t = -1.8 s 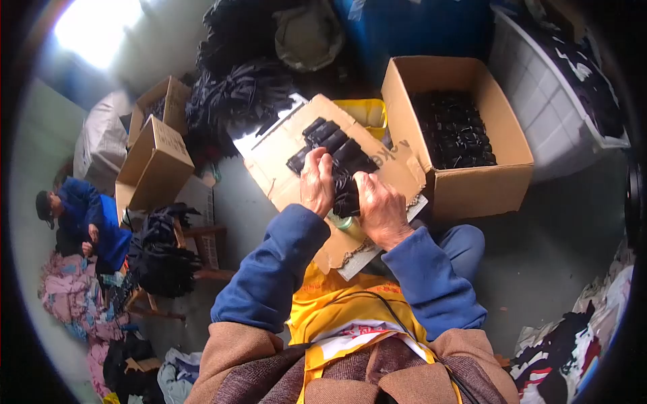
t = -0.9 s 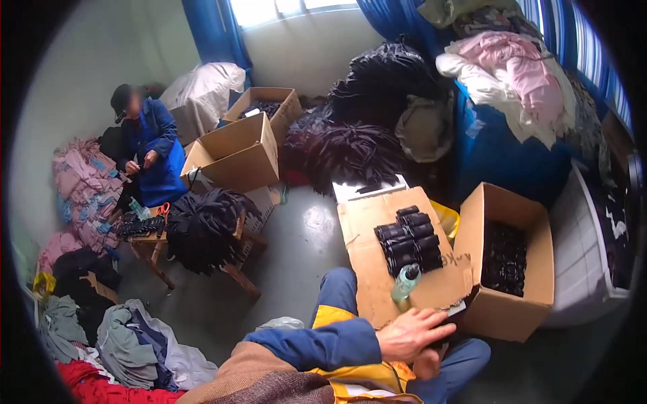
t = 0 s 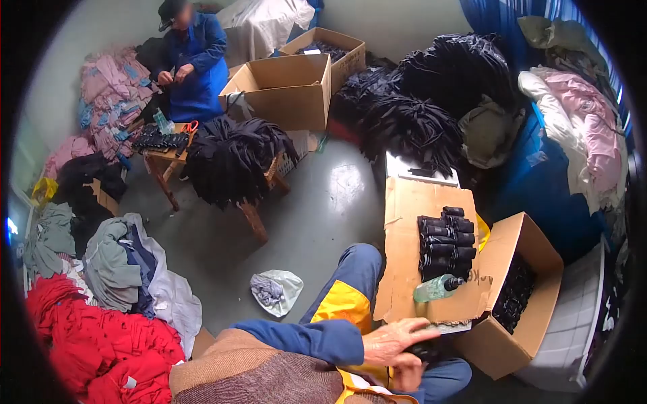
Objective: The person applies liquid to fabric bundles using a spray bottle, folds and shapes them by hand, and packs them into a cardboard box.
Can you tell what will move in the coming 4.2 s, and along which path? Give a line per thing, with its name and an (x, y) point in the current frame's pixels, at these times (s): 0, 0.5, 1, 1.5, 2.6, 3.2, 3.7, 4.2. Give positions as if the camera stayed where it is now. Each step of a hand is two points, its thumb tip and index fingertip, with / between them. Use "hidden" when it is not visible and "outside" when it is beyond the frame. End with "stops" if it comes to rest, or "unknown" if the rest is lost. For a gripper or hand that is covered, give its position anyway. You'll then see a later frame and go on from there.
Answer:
black fabric bundle: (424, 349) (411, 353) (390, 342) (368, 328) (380, 333) (400, 347) (407, 343) (425, 326)
left hand: (417, 359)/(434, 331) (426, 338)/(437, 323) (409, 364)/(418, 343) (366, 298)/(362, 301) (360, 316)/(372, 323) (397, 332)/(404, 341) (414, 329)/(420, 342) (409, 309)/(414, 320)
right hand: (400, 354)/(421, 339) (383, 354)/(407, 336) (384, 353)/(408, 334) (364, 348)/(380, 322) (359, 341)/(371, 320) (375, 360)/(410, 332) (411, 342)/(416, 335) (407, 338)/(421, 330)

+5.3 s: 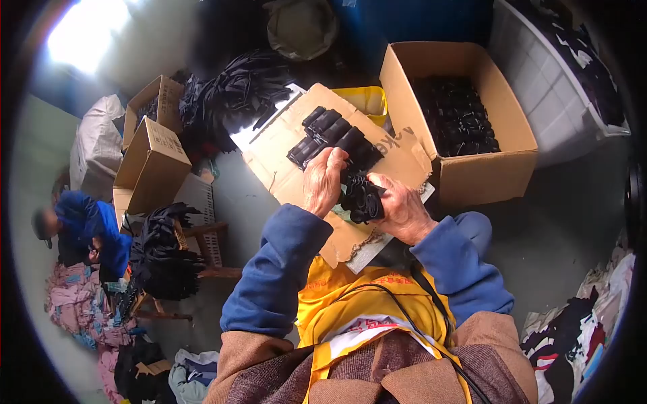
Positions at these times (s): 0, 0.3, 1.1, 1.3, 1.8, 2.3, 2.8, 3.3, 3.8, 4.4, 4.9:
black fabric bundle: (362, 198) (356, 188) (357, 207) (347, 208) (364, 200) (355, 203) (348, 205) (352, 188) (346, 182) (387, 196) (393, 265)
left hand: (339, 147)/(342, 155) (331, 147)/(332, 146) (337, 195)/(336, 180) (333, 192)/(333, 182) (323, 167)/(317, 162) (333, 193)/(327, 179) (329, 192)/(328, 181) (327, 143)/(318, 130) (327, 150)/(332, 152) (322, 160)/(324, 156) (395, 273)/(393, 247)
right hand: (369, 211)/(367, 179) (367, 201)/(365, 182) (364, 223)/(369, 196) (352, 224)/(358, 197) (371, 214)/(373, 188) (363, 216)/(366, 190) (358, 206)/(362, 192) (368, 184)/(369, 177) (358, 175)/(358, 170) (381, 214)/(385, 189) (364, 291)/(368, 269)

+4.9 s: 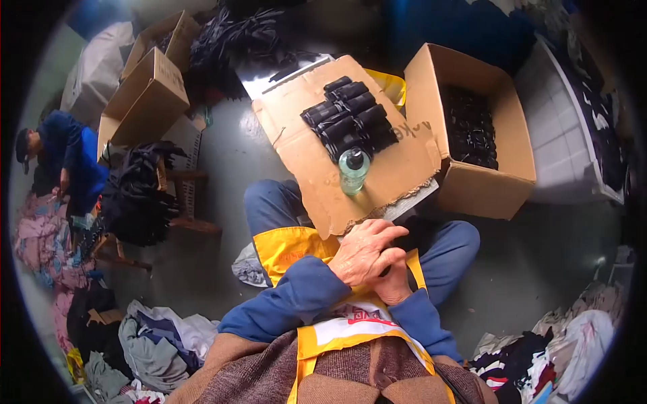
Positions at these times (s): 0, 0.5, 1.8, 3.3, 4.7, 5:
black fabric bundle: (396, 247) (378, 238) (311, 183) (310, 195) (356, 244) (369, 246)
translucent green spray bottle: (353, 172) (353, 172) (354, 170) (414, 196) (356, 174) (356, 174)
left hand: (401, 254)/(401, 229) (321, 197)/(307, 176) (297, 190)/(306, 157) (305, 184)/(306, 178) (363, 272)/(346, 200) (375, 277)/(357, 204)
right hand: (358, 269)/(367, 247) (360, 248)/(375, 226) (336, 187)/(372, 154) (389, 206)/(412, 188) (341, 279)/(344, 224) (349, 272)/(368, 218)

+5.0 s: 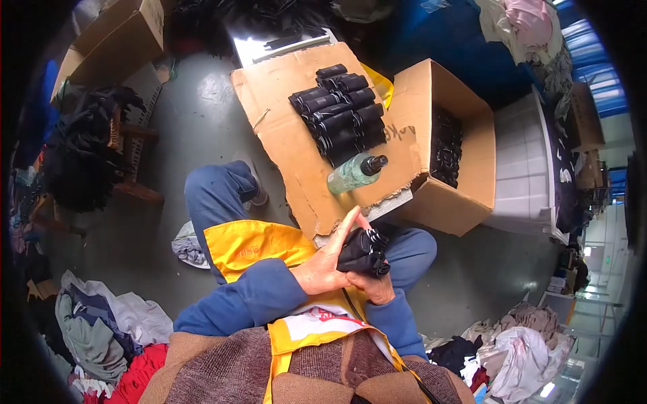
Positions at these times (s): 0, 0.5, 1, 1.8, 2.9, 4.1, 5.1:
black fabric bundle: (363, 252) (395, 237) (393, 160) (408, 168) (413, 177) (387, 191) (360, 200)
translucent green spray bottle: (355, 174) (355, 174) (363, 167) (358, 174) (346, 172) (334, 165) (371, 171)
left hand: (366, 284)/(358, 208) (356, 250)/(335, 190) (369, 181)/(360, 150) (356, 186)/(356, 151) (350, 185)/(355, 150) (342, 190)/(340, 153) (369, 163)/(374, 153)
right hand: (342, 278)/(358, 221) (388, 246)/(384, 228) (397, 172)/(412, 148) (418, 163)/(416, 156) (409, 183)/(421, 167) (384, 203)/(397, 182) (348, 201)/(369, 180)

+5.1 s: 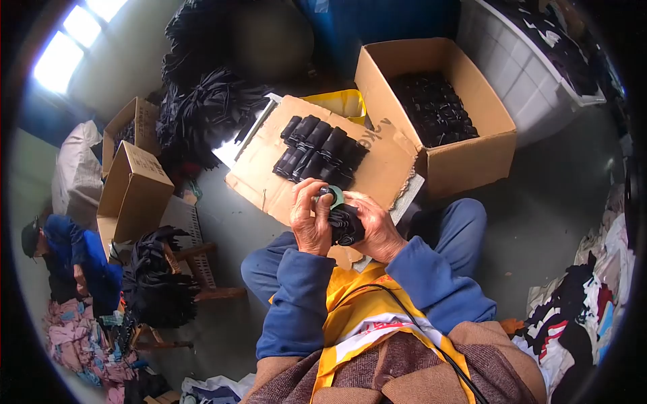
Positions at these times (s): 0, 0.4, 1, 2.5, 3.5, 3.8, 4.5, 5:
black fabric bundle: (346, 224) (344, 223) (356, 220) (362, 197) (348, 191) (355, 196) (377, 222) (353, 213)
left hand: (329, 194)/(325, 185) (327, 191)/(322, 178) (328, 193)/(318, 173) (303, 131)/(299, 137) (323, 145)/(325, 156) (313, 144)/(310, 153) (314, 195)/(313, 155) (325, 167)/(326, 161)
right hand: (339, 230)/(341, 206) (339, 229)/(341, 203) (353, 231)/(350, 202) (367, 203)/(366, 182) (359, 202)/(360, 181) (366, 206)/(367, 183) (371, 240)/(367, 214) (356, 219)/(358, 199)

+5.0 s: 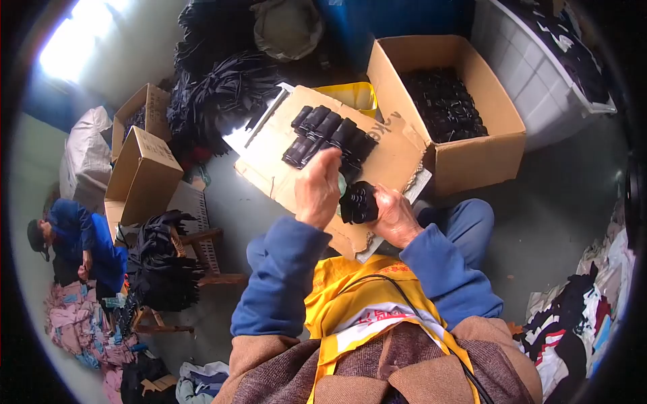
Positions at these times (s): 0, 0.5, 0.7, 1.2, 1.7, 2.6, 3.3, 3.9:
black fabric bundle: (359, 203) (364, 194) (362, 185) (355, 177) (381, 180) (354, 176) (391, 193) (380, 234)
left hand: (333, 156)/(335, 150) (332, 142)/(327, 139) (336, 132)/(339, 139) (331, 135)/(335, 143) (315, 128)/(314, 133) (333, 142)/(339, 147) (311, 148)/(305, 138) (328, 196)/(305, 161)
right hand: (361, 209)/(364, 189) (373, 199)/(372, 182) (378, 182)/(374, 173) (366, 168)/(366, 164) (387, 182)/(391, 163) (368, 169)/(370, 162) (379, 211)/(388, 177) (369, 248)/(370, 221)

